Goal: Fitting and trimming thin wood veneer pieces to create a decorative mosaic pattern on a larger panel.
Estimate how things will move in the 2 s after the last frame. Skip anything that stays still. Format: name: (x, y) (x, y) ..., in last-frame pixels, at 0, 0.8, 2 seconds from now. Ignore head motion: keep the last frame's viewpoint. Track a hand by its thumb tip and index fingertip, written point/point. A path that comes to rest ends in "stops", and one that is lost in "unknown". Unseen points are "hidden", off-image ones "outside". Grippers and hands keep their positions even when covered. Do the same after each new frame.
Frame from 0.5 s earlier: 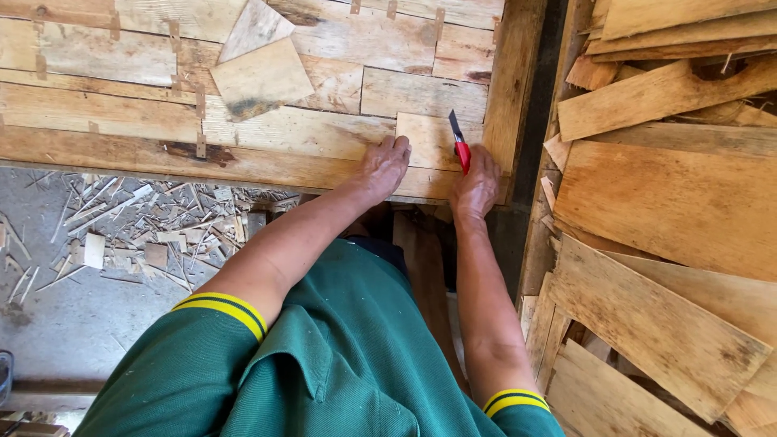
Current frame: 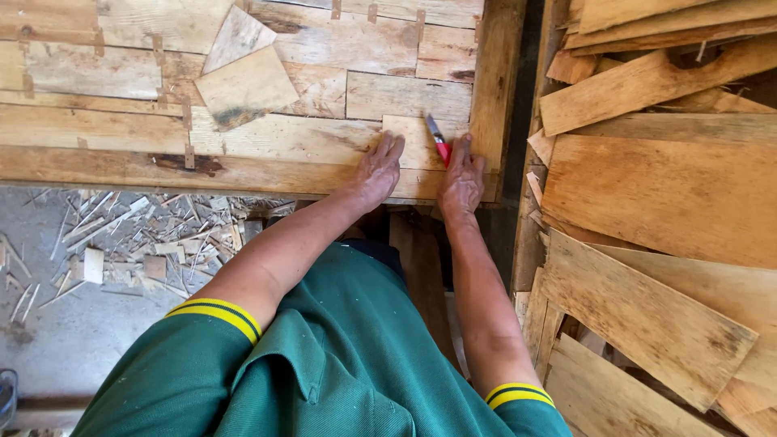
red utility knife: (439, 143) (432, 134) (420, 124)
left hand: (395, 168)/(394, 155) (393, 175)/(404, 153) (382, 178)/(399, 160)
right hand: (452, 175)/(465, 137) (440, 144)/(441, 130) (424, 131)/(414, 121)

